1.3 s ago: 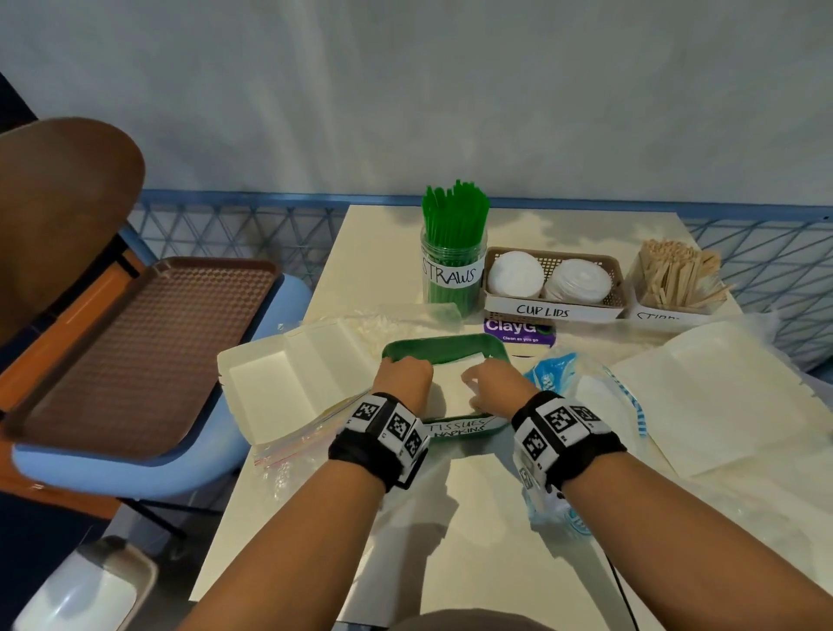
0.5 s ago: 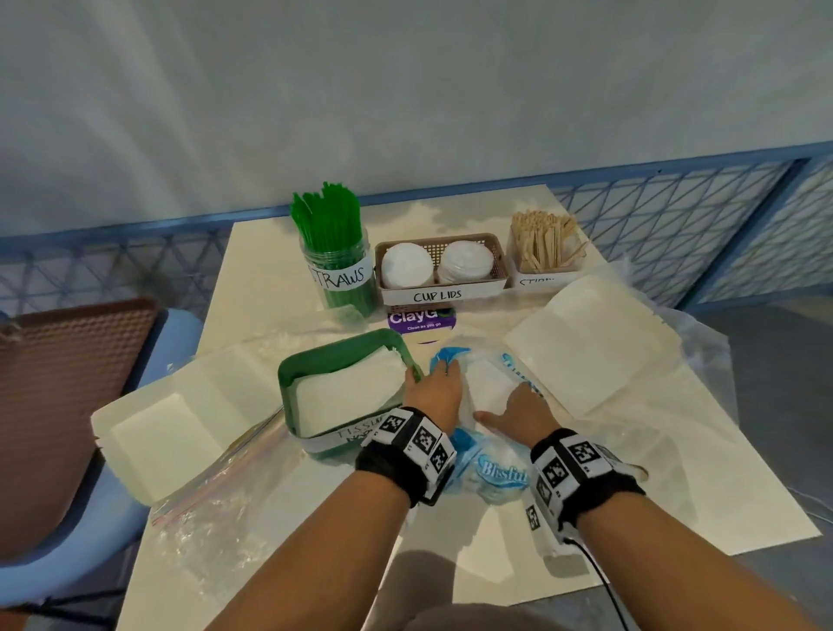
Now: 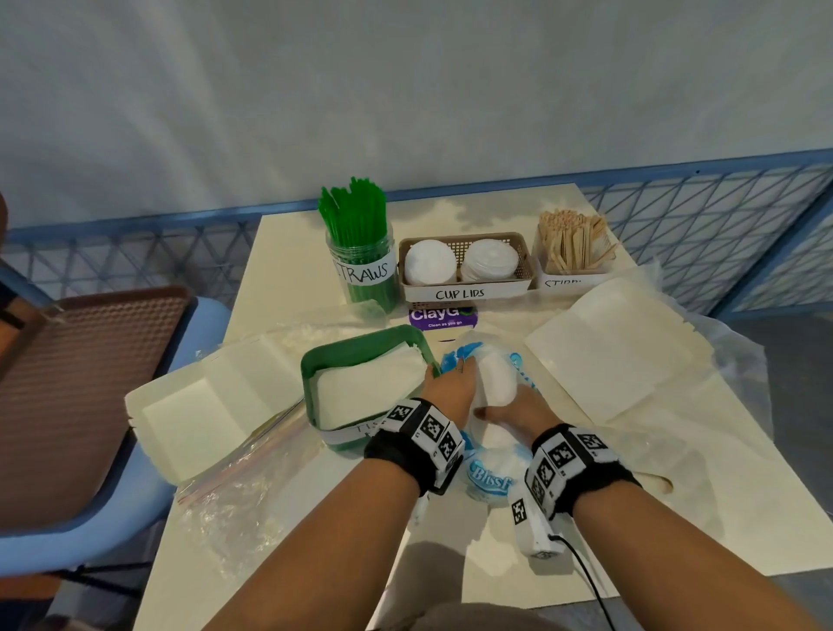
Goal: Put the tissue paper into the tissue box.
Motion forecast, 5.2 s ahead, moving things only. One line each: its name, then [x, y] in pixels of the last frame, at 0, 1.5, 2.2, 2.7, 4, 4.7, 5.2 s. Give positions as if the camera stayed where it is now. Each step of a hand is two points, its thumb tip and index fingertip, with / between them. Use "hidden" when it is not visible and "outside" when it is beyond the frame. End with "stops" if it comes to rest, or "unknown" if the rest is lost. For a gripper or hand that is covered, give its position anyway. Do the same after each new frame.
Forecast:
stack of white tissues: [496, 390] [503, 346] [399, 300] [339, 362] [354, 363] [353, 378] [352, 379]
blue and clear tissue wrapper: [489, 423] [479, 401] stops
left hand: [454, 398]/[467, 352] [490, 313]/[454, 243] [377, 312]/[360, 286] [306, 333]/[299, 336] [364, 402]/[344, 334] [368, 406]/[337, 347] [324, 406]/[329, 378]
right hand: [468, 417]/[497, 394] [485, 360]/[501, 320] [444, 313]/[453, 274] [389, 350]/[391, 317] [389, 355]/[387, 304] [388, 381]/[373, 338] [397, 381]/[370, 351]

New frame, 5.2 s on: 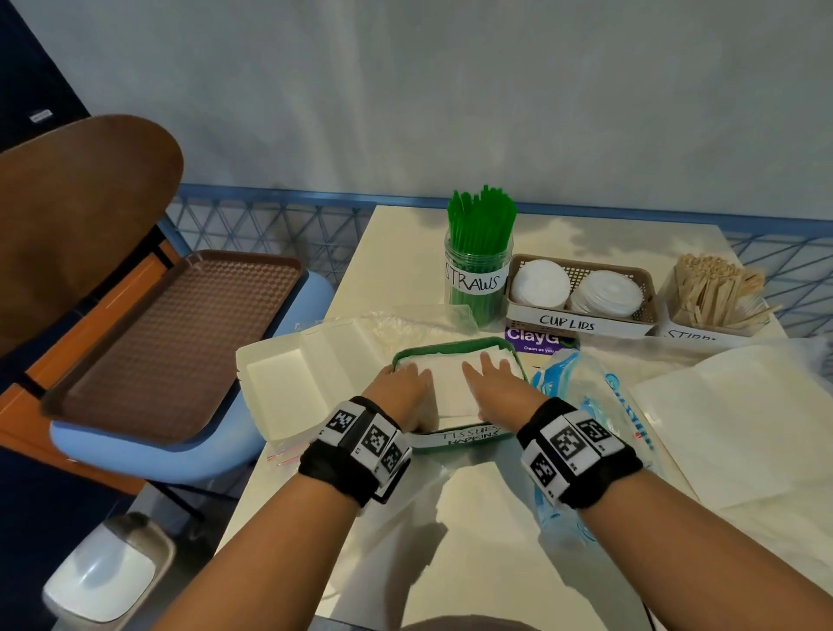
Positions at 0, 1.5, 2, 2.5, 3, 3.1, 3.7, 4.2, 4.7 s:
stack of white tissues: [453, 388] [459, 409] [459, 409] [459, 409] [459, 409] [459, 409] [459, 409] [459, 409] hidden
cream quilted tissue box lid: hidden [732, 590] [779, 599] [632, 392] [490, 365] [487, 366] [470, 373] [449, 372] [442, 387]
left hand: [414, 406]/[422, 379] [716, 506]/[707, 485] [701, 569]/[683, 526] [515, 354]/[513, 350] [414, 419]/[415, 389] [411, 411]/[413, 388] [416, 384]/[430, 362] [418, 398]/[420, 400] [388, 346]/[395, 344]
right hand: [489, 399]/[465, 361] [729, 522]/[713, 514] [701, 594]/[716, 562] [603, 391]/[586, 374] [473, 367]/[455, 361] [473, 368]/[453, 363] [455, 371]/[438, 367] [445, 370]/[428, 365] [432, 375]/[425, 377]

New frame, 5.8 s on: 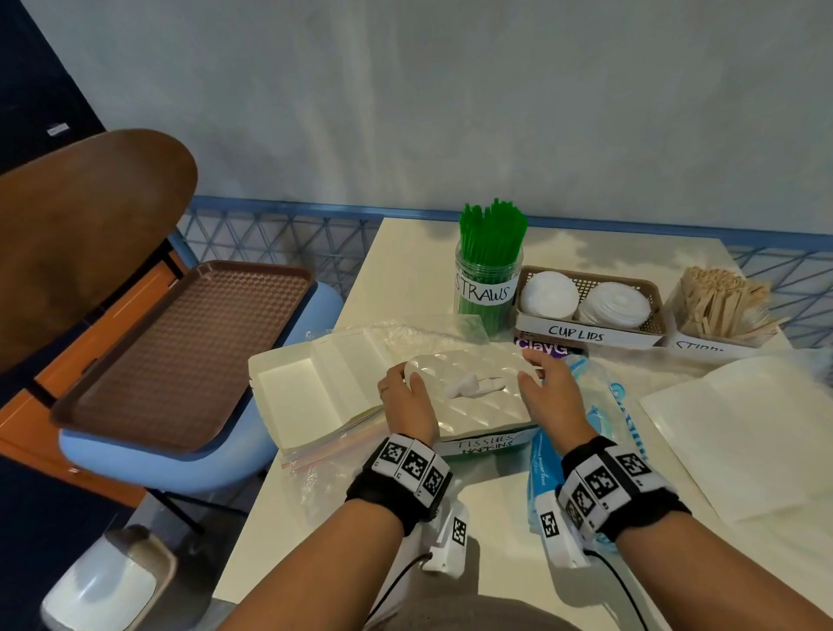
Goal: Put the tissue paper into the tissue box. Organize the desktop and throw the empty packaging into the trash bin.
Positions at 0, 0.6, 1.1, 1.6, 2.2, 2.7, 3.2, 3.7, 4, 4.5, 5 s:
green tissue box: [475, 423] [475, 423] [475, 423] [475, 423] [475, 423] [475, 423] [475, 417] [454, 299] [377, 218] [394, 267] [403, 281]
cream quilted tissue box lid: [471, 388] [474, 388] [471, 386] [471, 391] [468, 394] [465, 394] [472, 395] [445, 270] [377, 191] [401, 251] [405, 264]
left hand: [409, 372]/[406, 363] [413, 370]/[408, 353] [408, 368]/[403, 350] [443, 405]/[444, 366] [446, 416]/[439, 402] [443, 382]/[447, 371] [430, 376]/[405, 387] [402, 251]/[381, 293] [332, 155]/[300, 194] [362, 237]/[349, 244] [375, 267]/[357, 247]
right hand: [522, 371]/[525, 350] [516, 381]/[525, 353] [515, 374]/[519, 348] [495, 381]/[495, 346] [491, 386]/[497, 352] [482, 377]/[479, 374] [515, 370]/[536, 368] [507, 249]/[505, 270] [425, 172]/[427, 198] [410, 246]/[439, 252] [417, 262]/[435, 242]

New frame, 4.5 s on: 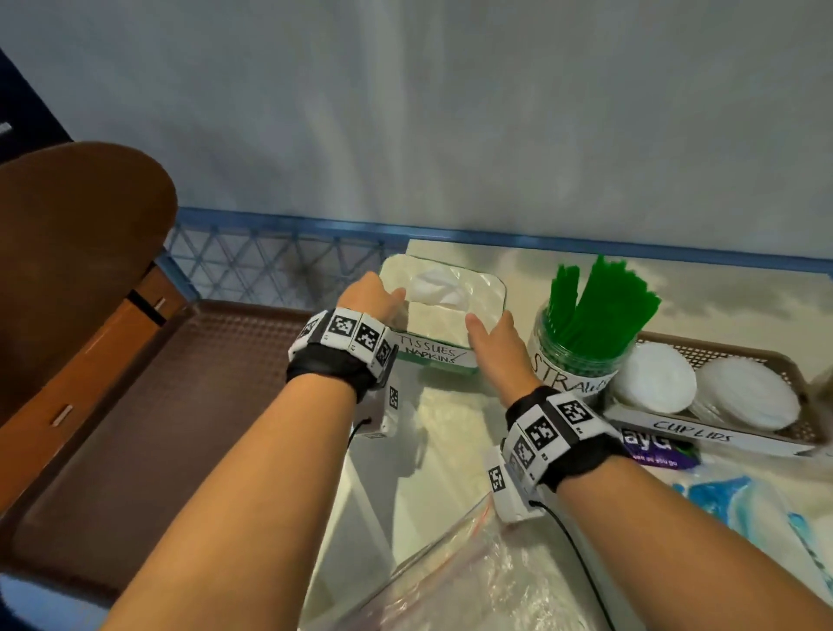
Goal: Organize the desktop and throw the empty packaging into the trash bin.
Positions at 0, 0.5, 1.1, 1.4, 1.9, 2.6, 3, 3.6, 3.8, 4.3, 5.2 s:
green tissue box: [439, 325] [449, 342] [450, 340] [448, 334] [461, 338] [452, 339] stops
blue and clear tissue wrapper: [742, 527] [742, 527] [742, 527] [742, 527] [742, 527] [742, 527] [742, 527] [742, 527] [742, 527] outside [723, 578]
cream quilted tissue box lid: [442, 297] [448, 315] [442, 312] [442, 309] [449, 305] stops
jar of green straws: [588, 338] [588, 338] [580, 331] [572, 316] stops
brown basket of cup lids: [709, 394] [709, 394] [709, 394] [709, 394] [709, 394] [714, 390] [710, 377] [707, 361] [708, 361] [739, 380] [739, 380]
left hand: [400, 291]/[380, 297] [415, 327]/[389, 298] [437, 359]/[454, 337] [433, 353]/[454, 334] [525, 338]/[530, 317] [692, 422]/[688, 404] [690, 405]/[686, 387] [678, 388]/[679, 366] [670, 392]/[675, 366] [760, 477]/[690, 437] [664, 519]/[675, 529]
right hand: [469, 311]/[501, 309] [481, 337]/[501, 303] [582, 355]/[579, 353] [578, 327]/[574, 329] [717, 326]/[694, 316] outside outside outside outside [770, 591]/[783, 487] [752, 575]/[753, 521]

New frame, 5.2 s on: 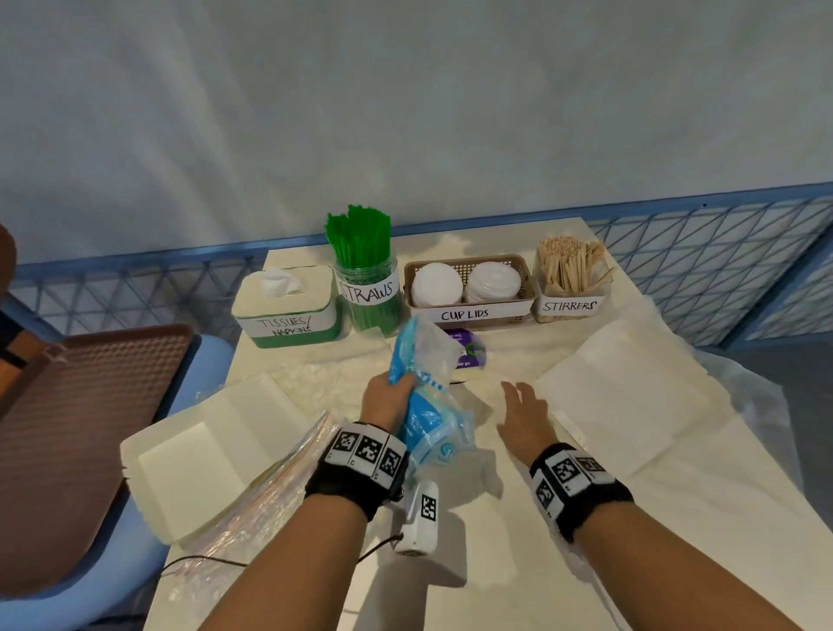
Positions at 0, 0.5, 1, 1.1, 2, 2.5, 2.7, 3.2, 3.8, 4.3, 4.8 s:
blue and clear tissue wrapper: [427, 394] [430, 385] [433, 352] [434, 348] [446, 345] [430, 349] [394, 366] [108, 380] [106, 434] [92, 422] [203, 390]
thin clear plastic bag: [690, 410] [612, 409] [452, 310] [459, 305] [545, 422] [485, 334] [428, 322] [176, 371] [160, 424] [140, 420] [216, 326]
clear zip bag with red seal: [254, 514] [254, 514] [254, 514] [254, 514] [254, 514] [254, 514] [254, 514] [254, 514] [286, 534] [295, 459] [247, 385]
white paper sheet: [625, 393] [579, 381] [548, 388] [543, 389] [495, 401] stops
left hand: [419, 383]/[422, 385] [409, 364]/[417, 359] [459, 375]/[420, 317] [463, 370]/[429, 314] [437, 340]/[434, 310] [441, 349]/[430, 321] [419, 357]/[401, 327] [134, 387]/[124, 388] [108, 438]/[86, 436] [89, 429]/[79, 421] [237, 389]/[223, 364]
right hand: [504, 415]/[507, 381] [482, 395]/[480, 400] [447, 323]/[437, 334] [450, 320]/[440, 330] [577, 417]/[585, 418] [488, 322]/[475, 329] [415, 355]/[403, 345] [303, 448]/[284, 443] [306, 528]/[285, 494] [325, 442]/[321, 434] [245, 392]/[257, 361]

